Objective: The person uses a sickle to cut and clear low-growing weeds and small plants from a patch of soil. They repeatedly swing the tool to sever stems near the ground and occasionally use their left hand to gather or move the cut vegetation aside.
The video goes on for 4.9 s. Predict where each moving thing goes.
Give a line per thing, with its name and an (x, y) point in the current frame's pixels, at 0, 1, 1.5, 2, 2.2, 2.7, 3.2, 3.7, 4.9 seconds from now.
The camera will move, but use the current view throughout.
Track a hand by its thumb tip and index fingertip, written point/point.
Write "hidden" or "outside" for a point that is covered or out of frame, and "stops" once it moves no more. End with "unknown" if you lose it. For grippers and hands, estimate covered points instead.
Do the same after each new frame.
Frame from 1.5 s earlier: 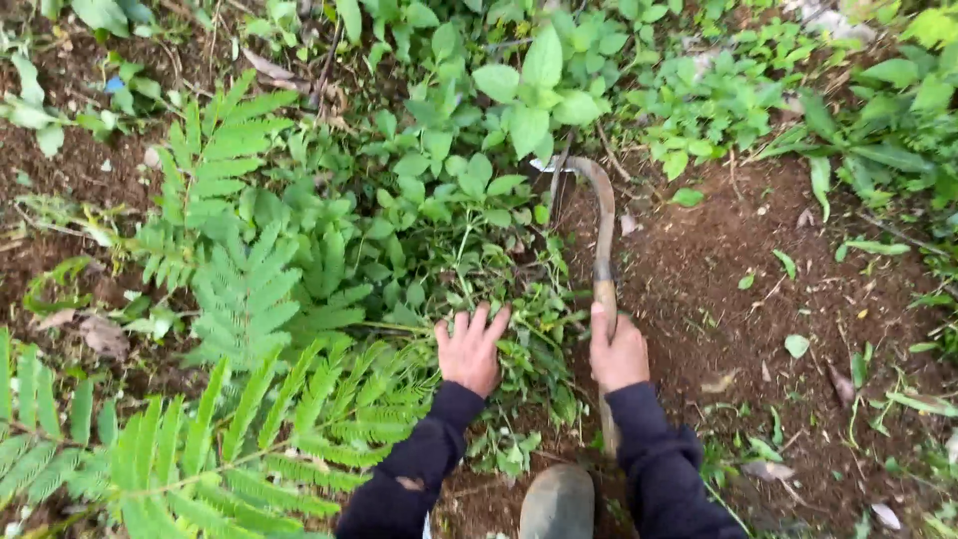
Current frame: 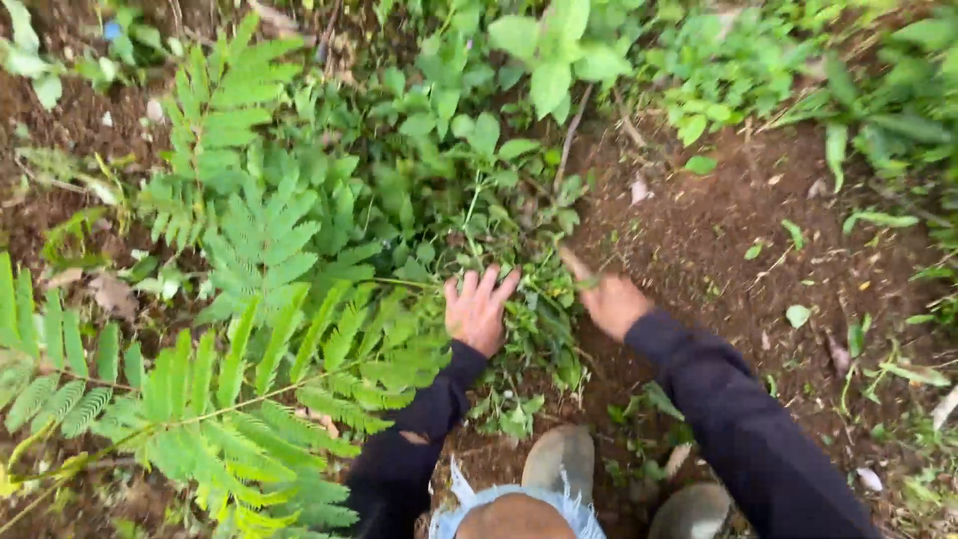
curved sickle with wooden handle: (560, 247) (741, 349) (760, 257) (866, 297) (857, 231) (819, 276) (856, 273) (876, 241) (791, 290)
bundle of cut green weeds: (497, 277) (618, 264) (654, 200) (707, 176) (722, 184) (745, 175) (735, 179) (730, 177) (714, 187)
left hand: (482, 301)/(512, 272) (612, 283)/(662, 262) (632, 203)/(685, 167) (694, 209)/(747, 192) (712, 206)/(781, 193) (724, 181)/(805, 175) (716, 194)/(769, 174) (702, 202)/(766, 176) (718, 206)/(752, 188)
right hand: (571, 286)/(580, 307) (753, 406)/(755, 378) (779, 300)/(758, 326) (852, 318)/(798, 337) (850, 257)/(789, 276) (833, 293)/(774, 313) (829, 297)/(801, 322) (847, 270)/(808, 292) (795, 311)/(752, 341)

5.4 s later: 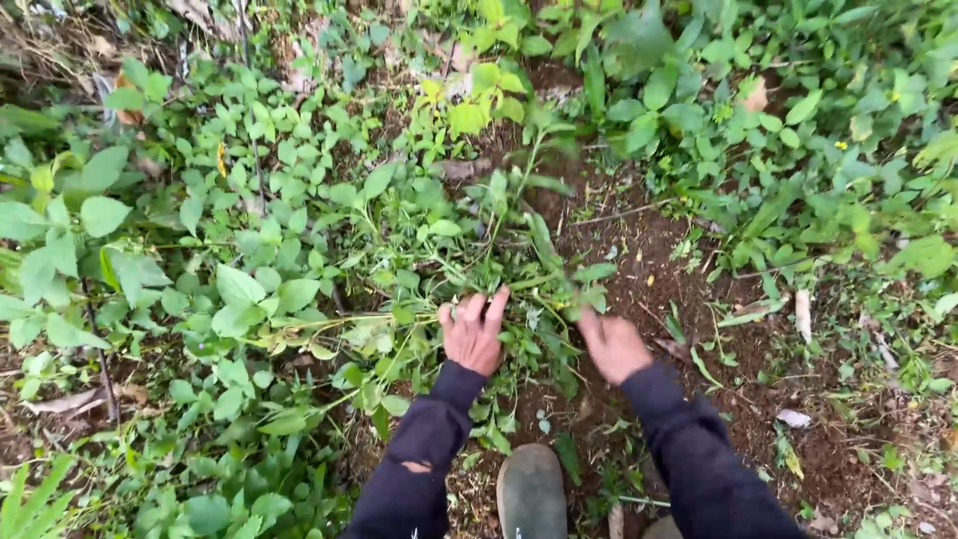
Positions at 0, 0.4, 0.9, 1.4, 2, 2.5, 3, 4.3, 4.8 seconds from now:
curved sickle with wooden handle: (576, 299) (508, 360) (567, 282) (514, 320) (546, 322) (573, 275) (498, 288) (506, 354) (511, 309)
bundle of cut green weeds: (472, 302) (417, 340) (414, 333) (411, 341) (414, 333) (407, 362) (400, 351) (386, 382) (387, 369)
left hand: (495, 306)/(503, 283) (421, 369)/(435, 329) (420, 361)/(433, 313) (428, 356)/(446, 329) (421, 369)/(444, 329) (420, 353)/(439, 336) (410, 359)/(435, 326) (401, 400)/(404, 365) (400, 395)/(405, 359)
right hand: (587, 304)/(583, 346) (529, 389)/(529, 379) (568, 323)/(568, 357) (540, 370)/(542, 375) (557, 363)/(571, 393) (563, 317)/(562, 354) (509, 321)/(517, 351) (515, 380)/(525, 414) (502, 350)/(513, 379)

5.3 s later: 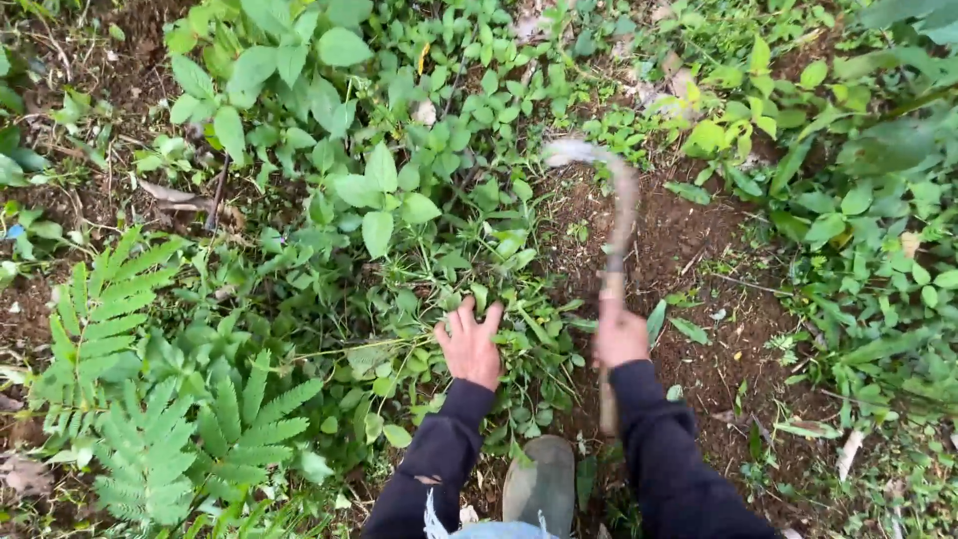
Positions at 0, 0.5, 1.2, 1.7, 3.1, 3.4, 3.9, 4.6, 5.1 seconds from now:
curved sickle with wooden handle: (614, 266) (557, 309) (566, 255) (528, 280) (565, 285) (541, 308) (508, 385) (497, 311) (506, 283)
bundle of cut green weeds: (470, 314) (466, 318) (461, 318) (458, 317) (454, 319) (451, 324) (436, 360) (402, 344) (405, 335)
left hand: (476, 341)/(494, 313) (470, 344)/(490, 313) (470, 329)/(490, 314) (474, 331)/(490, 317) (470, 331)/(486, 319) (470, 339)/(488, 322) (453, 407)/(477, 358) (417, 373)/(435, 334) (421, 372)/(438, 336)
right hand: (604, 307)/(588, 347) (567, 319)/(564, 367) (557, 292)/(565, 317) (531, 288)/(534, 327) (559, 323)/(580, 346) (535, 326)/(560, 347) (493, 406)/(522, 422) (504, 344)/(516, 381) (501, 333)/(515, 357)

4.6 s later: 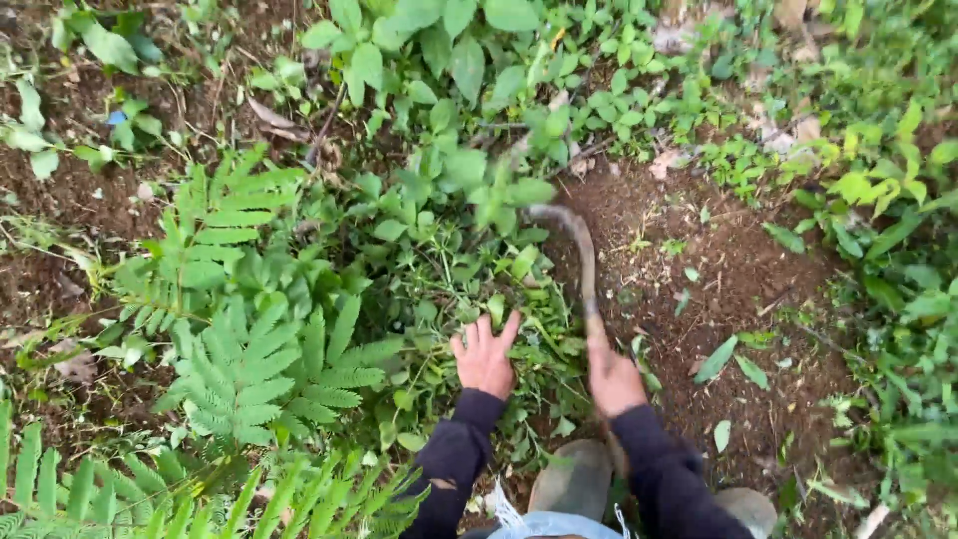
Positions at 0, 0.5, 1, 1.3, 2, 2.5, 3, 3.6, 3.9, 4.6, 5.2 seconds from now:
curved sickle with wooden handle: (590, 305) (608, 280) (587, 256) (602, 309) (641, 378) (785, 370) (664, 362) (757, 372) (788, 340) (708, 364) (895, 469)
bundle of cut green weeds: (479, 314) (481, 307) (482, 312) (481, 313) (548, 308) (563, 294) (559, 289) (569, 297) (572, 303) (579, 303) (838, 309)
left hand: (486, 346)/(516, 312) (487, 345)/(516, 315) (484, 351)/(516, 316) (492, 345)/(516, 318) (537, 332)/(581, 325) (555, 318)/(596, 304) (555, 316)/(594, 304) (565, 321)/(601, 309) (570, 318)/(609, 310) (587, 327)/(623, 327) (847, 329)/(884, 340)
right hand: (595, 339)/(589, 377) (595, 328)/(595, 354) (581, 284)/(568, 332) (602, 345)/(606, 382) (641, 413)/(651, 457) (746, 397)/(709, 428) (668, 399)/(645, 416) (725, 412)/(695, 433) (751, 360)/(706, 386) (733, 399)/(725, 428) (915, 531)/outside

